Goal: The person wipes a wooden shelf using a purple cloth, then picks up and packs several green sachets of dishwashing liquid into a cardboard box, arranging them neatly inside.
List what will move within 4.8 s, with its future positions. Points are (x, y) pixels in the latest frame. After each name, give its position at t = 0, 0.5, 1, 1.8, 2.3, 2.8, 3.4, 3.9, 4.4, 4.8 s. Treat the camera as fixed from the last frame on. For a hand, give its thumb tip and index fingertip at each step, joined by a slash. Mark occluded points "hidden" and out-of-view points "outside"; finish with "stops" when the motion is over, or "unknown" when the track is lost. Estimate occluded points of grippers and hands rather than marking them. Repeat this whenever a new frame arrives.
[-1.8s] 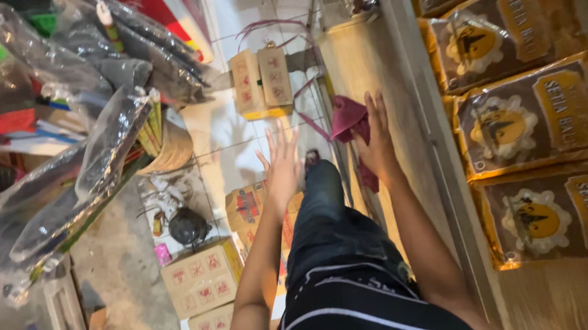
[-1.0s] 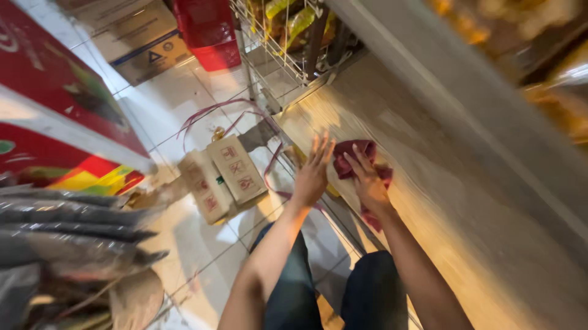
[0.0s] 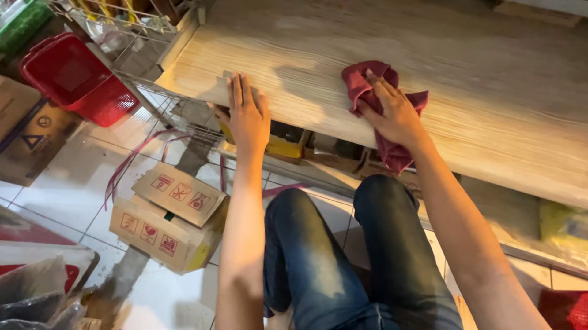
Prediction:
purple cloth: (383, 105) (377, 119) (379, 107) (382, 103) (383, 105) (355, 107) (298, 95) (334, 85) (364, 120) (312, 99)
left hand: (261, 93)/(243, 74) (291, 112)/(272, 92) (290, 105)/(272, 86) (290, 105)/(273, 85) (292, 106)/(276, 85) (289, 111)/(281, 88) (305, 175)/(307, 142) (351, 322)/(377, 321) (366, 315)/(384, 318) (346, 313)/(357, 304)
right hand: (358, 107)/(367, 73) (350, 116)/(362, 85) (357, 106)/(352, 85) (357, 109)/(356, 83) (360, 110)/(357, 86) (336, 116)/(327, 96) (282, 101)/(275, 86) (309, 82)/(306, 59) (347, 127)/(332, 106) (292, 105)/(282, 80)

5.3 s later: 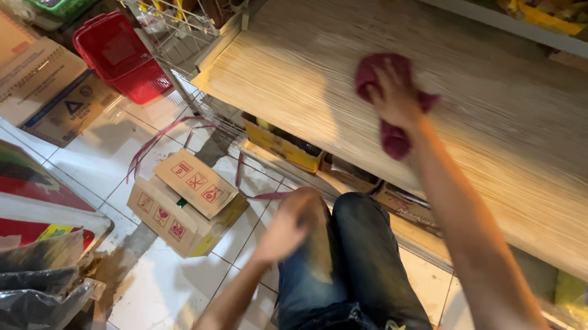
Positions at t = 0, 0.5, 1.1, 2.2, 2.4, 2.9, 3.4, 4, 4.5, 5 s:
purple cloth: (392, 95) (407, 86) (331, 37) (314, 71) (316, 53) (451, 129) (523, 122) (469, 68) (547, 142) (487, 141)
left hand: (310, 218)/(315, 193) (264, 68)/(253, 44) (265, 80)/(243, 41) (264, 99)/(252, 78) (268, 127)/(259, 107) (371, 88)/(374, 67) (394, 66)/(389, 39) (381, 50)/(367, 31) (379, 51)/(383, 38) (378, 59)/(378, 50)
right hand: (368, 88)/(374, 67) (382, 82)/(381, 62) (312, 32)/(308, 13) (299, 79)/(288, 60) (297, 58)/(295, 37) (426, 128)/(433, 107) (501, 108)/(518, 87) (464, 81)/(476, 61) (539, 134)/(556, 118) (468, 150)/(470, 125)

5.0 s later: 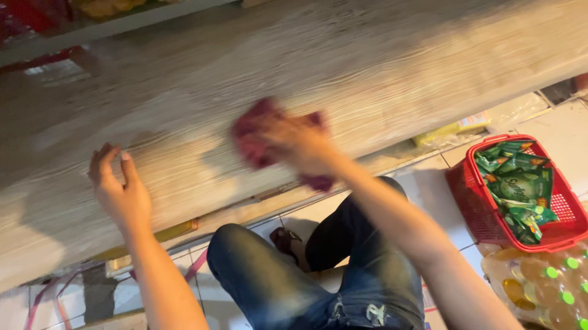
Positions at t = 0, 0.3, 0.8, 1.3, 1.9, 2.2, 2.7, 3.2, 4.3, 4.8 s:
purple cloth: (279, 140) (458, 85) (284, 123) (473, 63) (253, 114) (387, 41) (474, 100) (459, 93) (432, 95) (505, 45)
left hand: (126, 157)/(118, 149) (161, 143)/(153, 132) (261, 126)/(234, 101) (268, 124)/(254, 109) (235, 127)/(205, 108) (243, 122)/(210, 104) (377, 114)/(357, 85) (369, 108)/(351, 82) (367, 104)/(349, 81) (370, 109)/(359, 97)
right hand: (275, 158)/(258, 139) (437, 81)/(445, 61) (268, 134)/(258, 113) (448, 56)/(461, 29) (236, 131)/(213, 99) (363, 34)/(372, 11) (462, 104)/(471, 77) (442, 104)/(444, 79) (413, 110)/(414, 80) (488, 37)/(506, 18)

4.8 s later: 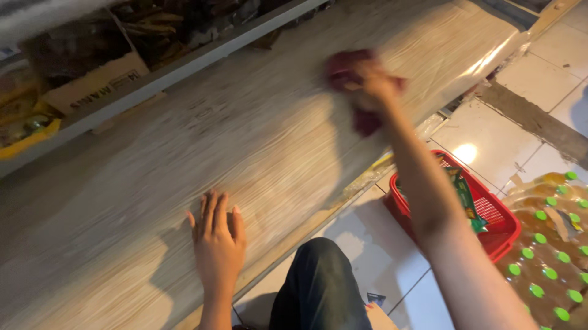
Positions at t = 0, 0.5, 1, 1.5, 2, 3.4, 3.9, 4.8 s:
purple cloth: (362, 85) (409, 80) (229, 208) outside (213, 268) outside outside (101, 244)
left hand: (236, 210)/(225, 196) (250, 191)/(235, 180) (187, 300)/(164, 279) outside outside outside outside outside
right hand: (344, 83)/(353, 62) (393, 82)/(402, 60) (208, 236)/(199, 202) outside (211, 295)/(188, 267) outside outside (71, 273)/(53, 244)

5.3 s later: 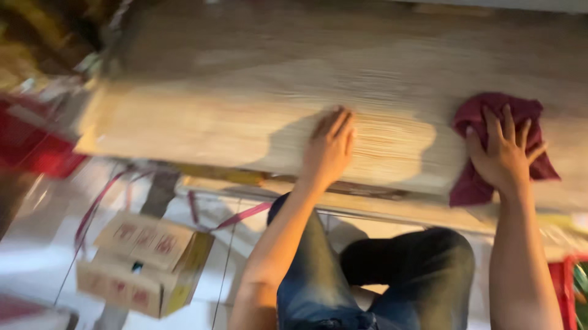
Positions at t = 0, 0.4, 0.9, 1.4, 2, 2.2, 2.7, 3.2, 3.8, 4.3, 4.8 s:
purple cloth: (500, 142) (300, 143) (211, 120) (220, 127) (218, 125) (213, 120) (298, 108) outside (543, 141) outside (449, 136)
left hand: (350, 134)/(347, 115) (197, 157)/(184, 136) (186, 159)/(173, 141) (190, 157)/(180, 142) (194, 157)/(178, 145) (196, 159)/(180, 144) (262, 135)/(243, 119) (410, 130)/(410, 109) (418, 127)/(417, 106) (409, 121)/(407, 107) (394, 111)/(389, 109)
right hand: (466, 135)/(486, 108) (277, 158)/(270, 131) (186, 131)/(181, 107) (198, 138)/(193, 115) (189, 132)/(192, 111) (185, 126)/(185, 106) (272, 112)/(275, 89) outside (522, 138)/(541, 114) outside (417, 143)/(424, 118)

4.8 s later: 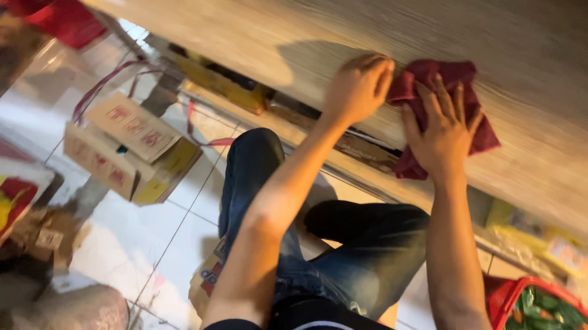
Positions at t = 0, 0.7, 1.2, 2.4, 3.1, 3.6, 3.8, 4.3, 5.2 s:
purple cloth: (439, 110) (357, 126) (235, 90) (291, 191) outside outside outside outside hidden
left hand: (389, 68)/(387, 65) (314, 145)/(321, 133) (206, 118)/(202, 99) (306, 188)/(309, 149) outside outside outside outside (120, 203)/(117, 173)
right hand: (403, 108)/(419, 83) (356, 118)/(369, 101) (253, 101)/(247, 77) (307, 225)/(362, 186) outside outside outside outside (143, 202)/(142, 191)

